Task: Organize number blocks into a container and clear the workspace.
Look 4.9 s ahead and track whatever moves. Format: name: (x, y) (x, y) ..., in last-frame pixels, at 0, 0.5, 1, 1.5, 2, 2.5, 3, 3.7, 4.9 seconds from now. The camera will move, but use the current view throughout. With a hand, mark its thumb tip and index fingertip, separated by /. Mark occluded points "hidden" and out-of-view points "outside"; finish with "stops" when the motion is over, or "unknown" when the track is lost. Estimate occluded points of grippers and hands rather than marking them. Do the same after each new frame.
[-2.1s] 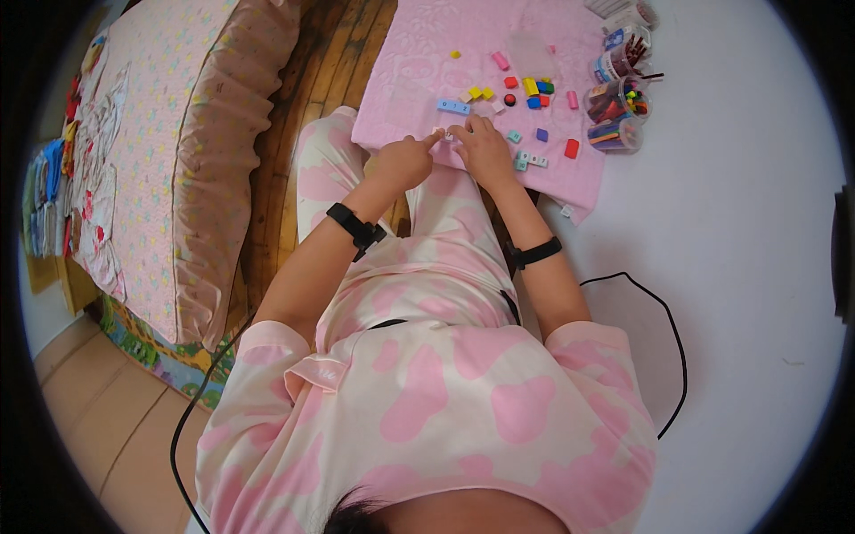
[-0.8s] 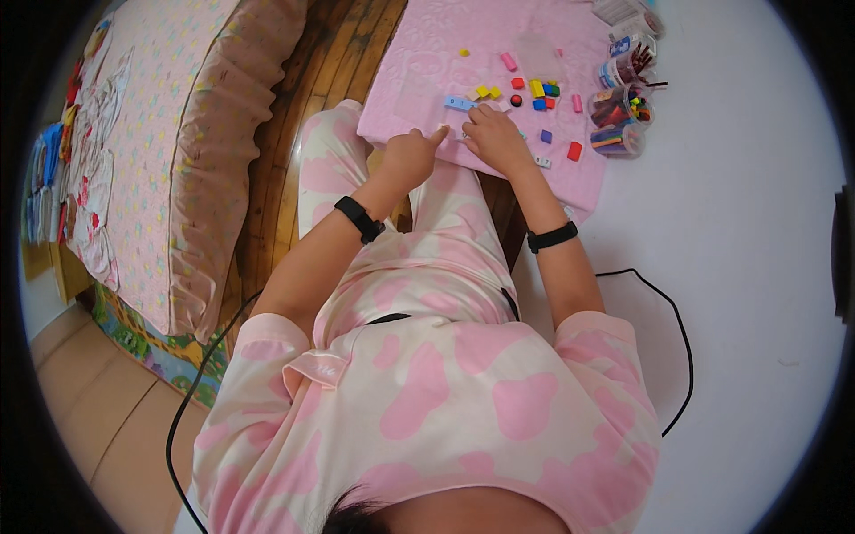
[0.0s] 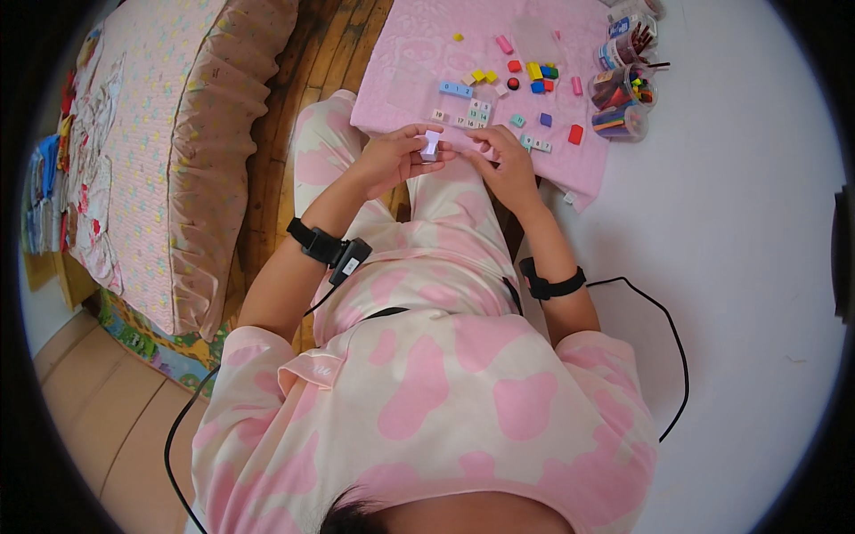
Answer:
blue number 3 block: (432, 139) (434, 145) (439, 142) (450, 138) (440, 146) (467, 132) (485, 100) (479, 97) (478, 95)
green number 12 block: (427, 152) (447, 151) (458, 146) (458, 150) (465, 151) (485, 142) hidden hidden (488, 165)
left hand: (426, 137)/(443, 133) (430, 144)/(440, 134) (435, 158)/(444, 129) (442, 160)/(451, 126) (445, 158)/(446, 136) (464, 144)/(458, 128) (465, 143)/(474, 115) (464, 149)/(475, 112) (483, 156)/(486, 161)
right hand: (468, 158)/(473, 134) (447, 159)/(447, 137) (452, 163)/(463, 133) (466, 145)/(456, 136) (460, 158)/(453, 149) (467, 144)/(475, 124) (486, 108)/(490, 95) (484, 102)/(488, 85) (483, 181)/(497, 157)

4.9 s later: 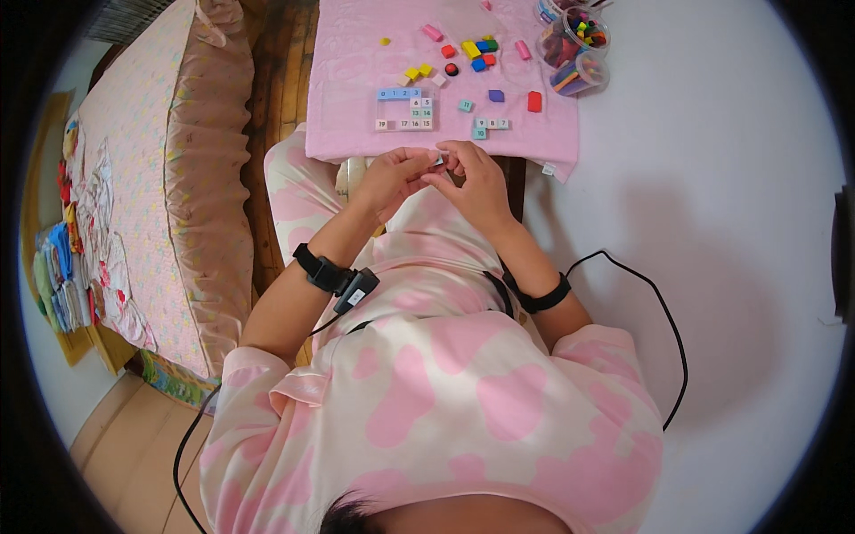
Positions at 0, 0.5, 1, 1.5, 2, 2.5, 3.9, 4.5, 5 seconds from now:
green number 12 block: (440, 160) (461, 161) (487, 102) (475, 98) stops
cream number 18 block: (440, 80) (440, 80) (440, 80) (434, 89) (427, 100) (417, 117) (406, 130) (398, 123) (395, 124)
left hand: (430, 153)/(437, 157) (452, 164)/(452, 166) (462, 114)/(468, 98) (460, 103)/(460, 85) (387, 110)/(385, 101) (422, 138)/(425, 104) (384, 155)/(386, 131) (378, 152)/(388, 127) (389, 139)/(398, 123)
right hand: (435, 179)/(442, 151) (463, 174)/(461, 153) (487, 113)/(487, 95) (481, 102)/(480, 88) (447, 88)/(441, 74) (434, 107)/(417, 124) (404, 146)/(408, 129) (405, 131)/(401, 120) (473, 115)/(471, 110)

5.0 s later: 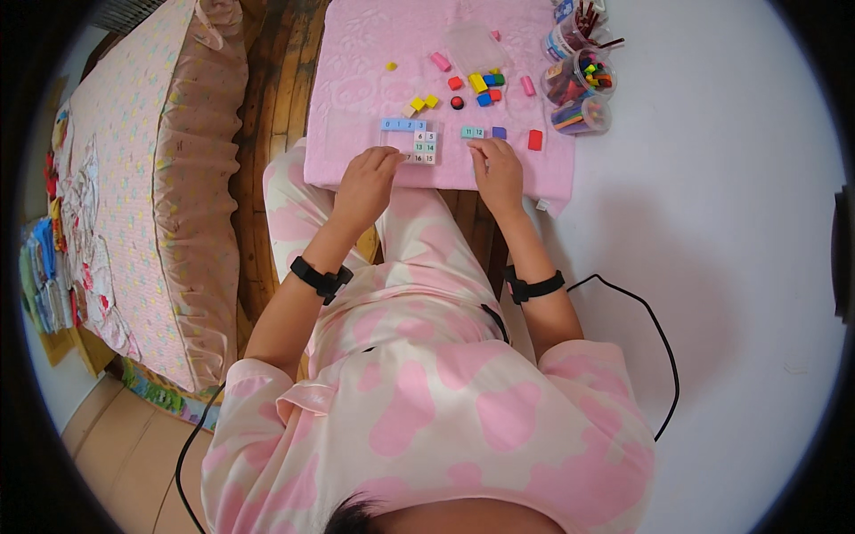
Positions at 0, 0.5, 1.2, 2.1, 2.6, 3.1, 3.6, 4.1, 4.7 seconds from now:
blue number 4 block: (409, 111) (416, 126) (432, 158) (415, 190) (430, 124) stops
left hand: (390, 171)/(400, 155) (408, 103)/(396, 100) (421, 158)/(425, 157) (394, 199)/(392, 184) (416, 182)/(422, 146) (409, 184)/(420, 150) (403, 194)/(416, 166) (397, 200)/(408, 172) (436, 188)/(449, 164)
right hand: (475, 151)/(473, 145) (468, 149)/(466, 144) (428, 174)/(430, 146) (416, 201)/(412, 181) (439, 129)/(436, 114) (449, 131)/(444, 120) (524, 176)/(522, 167) (505, 165)/(504, 151) (495, 167)/(499, 148)

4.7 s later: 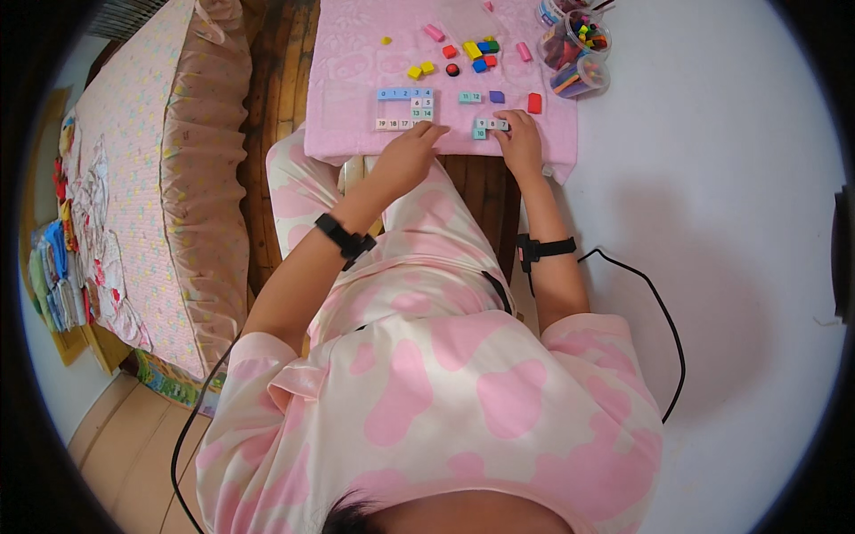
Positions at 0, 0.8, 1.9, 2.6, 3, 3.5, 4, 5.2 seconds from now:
green number 12 block: (477, 96) (477, 96) (477, 96) (477, 96) (477, 96) (408, 105) (402, 113) hidden
green number 11 block: (465, 96) (465, 96) (465, 96) (465, 96) (465, 96) (399, 106) (394, 113) hidden
group of number blocks 7, 8, 9, 10: (489, 125) (474, 121) (390, 107) (403, 104) (389, 105) (389, 105) (389, 105) hidden
left hand: (434, 156)/(445, 131) (458, 139)/(461, 115) (381, 124)/(384, 99) (380, 129)/(388, 109) (385, 151)/(392, 122) (381, 159)/(391, 129) (389, 161)/(396, 127) (391, 123)/(389, 88)
right hand: (494, 134)/(497, 115) (477, 128)/(476, 112) (407, 112)/(400, 98) (441, 106)/(436, 93) (485, 107)/(484, 90) (409, 115)/(410, 97) (407, 121)/(399, 105) (428, 126)/(435, 111)

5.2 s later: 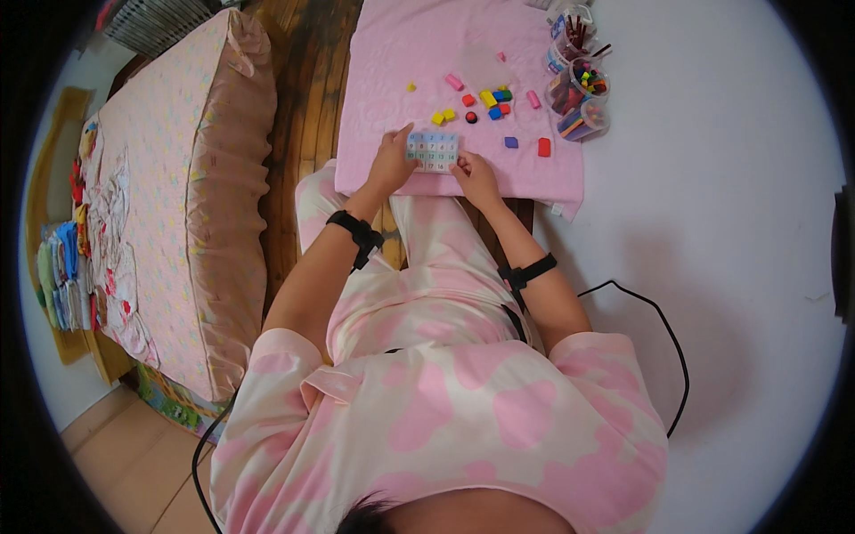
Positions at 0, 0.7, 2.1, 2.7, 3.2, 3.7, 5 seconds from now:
clear plastic number block case: (433, 151) (443, 173) (570, 168) (570, 160) stops
clear plastic shape block case: (484, 68) (484, 68) (484, 68) (484, 68) (484, 68) (483, 68) (430, 170)
red rectangular block: (544, 147) (544, 147) (544, 147) (535, 141) (485, 133) (477, 126) (477, 126)
purple block: (510, 142) (510, 142) (510, 142) (510, 142) (493, 140) (463, 137) (463, 137)
left hand: (416, 165)/(414, 132) (431, 162)/(434, 146) (446, 182)/(451, 175) (436, 183)/(442, 182) (422, 162)/(418, 146) (428, 141)/(422, 118) (407, 198)/(427, 182)
right hand: (450, 169)/(456, 155) (468, 160)/(477, 128) (561, 178)/(558, 174) (532, 152)/(532, 144) (484, 144)/(495, 121) (471, 87)/(501, 65) (451, 178)/(456, 144)

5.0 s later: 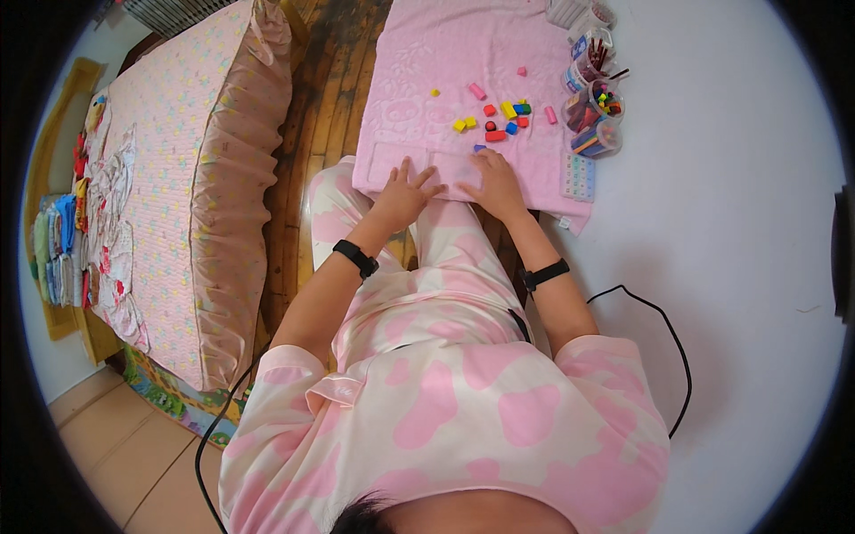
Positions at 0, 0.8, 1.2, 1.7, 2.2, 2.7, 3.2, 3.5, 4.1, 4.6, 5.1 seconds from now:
red rectangular block: (496, 136) (450, 151) (443, 148) stops
pink cylinder block: (477, 91) (477, 91) (476, 92) (454, 150) (441, 159) stops
pink cylinder block: (550, 115) (550, 115) (550, 115) (550, 115) (504, 135) (453, 159) (439, 168) stops
small pink block: (521, 71) (521, 71) (521, 71) (521, 71) (521, 71) (521, 71) (515, 89) (511, 100) (508, 106) (504, 113) (504, 113)
long yellow block: (508, 109) (508, 109) (508, 109) (508, 109) (508, 109) (508, 109) (508, 109) (508, 109) (500, 120) (447, 174) (440, 177)
left hand: (423, 200)/(444, 186) (436, 197)/(448, 186) (441, 187)/(451, 171) (447, 180)/(448, 172) (445, 156)/(445, 131) (440, 164)/(441, 131) (439, 162)/(441, 129) (433, 173)/(438, 140) (434, 173)/(440, 138) (424, 177)/(428, 140) (437, 187)/(445, 138)
right hand: (468, 184)/(476, 152) (456, 158)/(456, 148) (475, 106)/(477, 96) (456, 150)/(457, 140) (549, 121)/(550, 111) (456, 165)/(453, 153) (520, 84)/(519, 71) (512, 109)/(509, 96) (496, 131)/(501, 110) (452, 177)/(450, 166) (511, 152)/(518, 125)

